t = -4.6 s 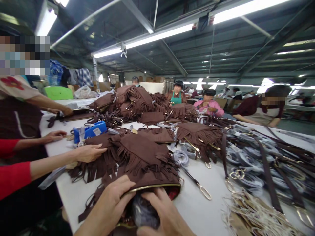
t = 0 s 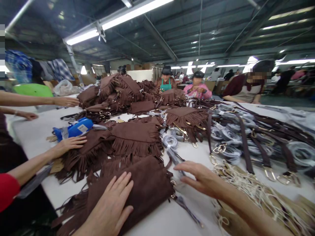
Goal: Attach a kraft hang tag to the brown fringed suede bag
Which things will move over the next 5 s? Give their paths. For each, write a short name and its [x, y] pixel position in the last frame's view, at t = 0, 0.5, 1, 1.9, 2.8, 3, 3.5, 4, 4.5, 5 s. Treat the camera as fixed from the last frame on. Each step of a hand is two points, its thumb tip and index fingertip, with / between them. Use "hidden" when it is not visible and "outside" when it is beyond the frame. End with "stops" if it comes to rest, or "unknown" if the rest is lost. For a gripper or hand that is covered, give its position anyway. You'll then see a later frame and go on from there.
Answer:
brown fringed suede bag: [130, 193] [129, 176] stops
kraft hang tag with string: hidden hidden hidden hidden hidden hidden [238, 207] [195, 222] [192, 215] [227, 235]
kraft hang tag with string: hidden hidden hidden hidden hidden hidden hidden [228, 172] [244, 159] [231, 167]
left hand: [129, 204]/[138, 183] [137, 222]/[149, 189] [165, 203]/[173, 174] [160, 179]/[165, 167] [162, 181]/[165, 166] [162, 181]/[165, 167] [163, 182]/[165, 166] [203, 198]/[208, 190] [211, 200]/[210, 200] [221, 184]/[224, 183]
right hand: [181, 177]/[174, 171] [181, 172]/[182, 179] [181, 174]/[182, 178] [232, 157]/[229, 161] [246, 213]/[241, 212] [238, 230]/[229, 219] [241, 204]/[237, 204] [220, 167]/[215, 172] [248, 158]/[238, 156] [233, 163]/[224, 164]

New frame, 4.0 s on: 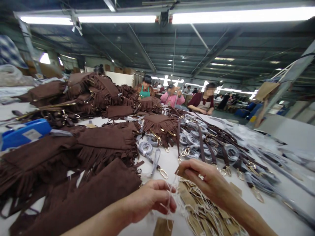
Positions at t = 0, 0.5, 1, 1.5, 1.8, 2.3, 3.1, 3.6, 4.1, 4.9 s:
brown fringed suede bag: [91, 197] [91, 197] [91, 197] [91, 197] [91, 197] [91, 197] [91, 197] [91, 197] [100, 202] [101, 206]
kraft hang tag with string: [163, 227] [162, 221] [188, 231] [105, 234] outside outside [139, 217] [151, 203] [159, 193] [156, 196]
kraft hang tag with string: [190, 173] [201, 160] [192, 169] hidden hidden hidden hidden hidden hidden hidden
left hand: [171, 201]/[176, 193] [178, 201]/[177, 201] [185, 185]/[187, 183] [116, 203]/[114, 210] [82, 235]/outside outside [124, 201]/[121, 217] [127, 217]/[121, 218] [139, 174]/[142, 178] [140, 172]/[141, 175]
right hand: [184, 170]/[180, 175] [203, 159]/[197, 159] [193, 165]/[188, 166] unknown

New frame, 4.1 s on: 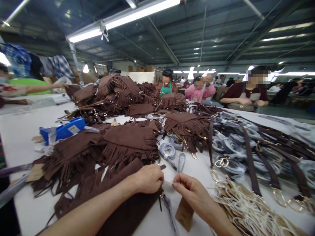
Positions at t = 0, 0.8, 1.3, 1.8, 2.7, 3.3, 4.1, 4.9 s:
brown fringed suede bag: [121, 200] [122, 203] [123, 203] [123, 203] [123, 202] [121, 204] [124, 202] [127, 195]
kraft hang tag with string: [185, 213] [180, 213] [181, 214] [180, 216] [179, 208] [178, 210] [178, 210] [174, 199]
left hand: [160, 181]/[163, 185] [160, 178]/[161, 182] [158, 175]/[162, 173] [165, 180]/[162, 176] [158, 169]/[158, 169] [158, 169]/[158, 170] [155, 172]/[154, 175] [166, 171]/[162, 170]
right hand: [173, 183]/[175, 190] [169, 184]/[166, 189] [168, 184]/[168, 193] [166, 183]/[164, 191] [164, 177]/[162, 183] [161, 179]/[159, 186] [162, 184]/[159, 181] [162, 175]/[163, 185]

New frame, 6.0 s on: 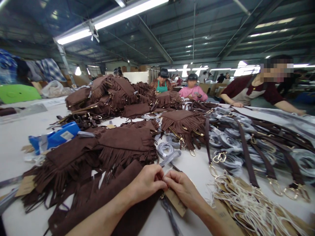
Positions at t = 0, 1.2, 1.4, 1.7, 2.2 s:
kraft hang tag with string: [175, 201] [168, 182] [163, 170] [162, 173] [160, 185]
left hand: [164, 185]/[163, 183] [157, 172]/[164, 169] [157, 173]/[165, 167] [155, 170]/[162, 163] [157, 175]/[159, 177]
right hand: [163, 177]/[166, 187] [165, 185]/[159, 176] [163, 175]/[163, 181] [162, 178]/[162, 183] [162, 185]/[161, 192]

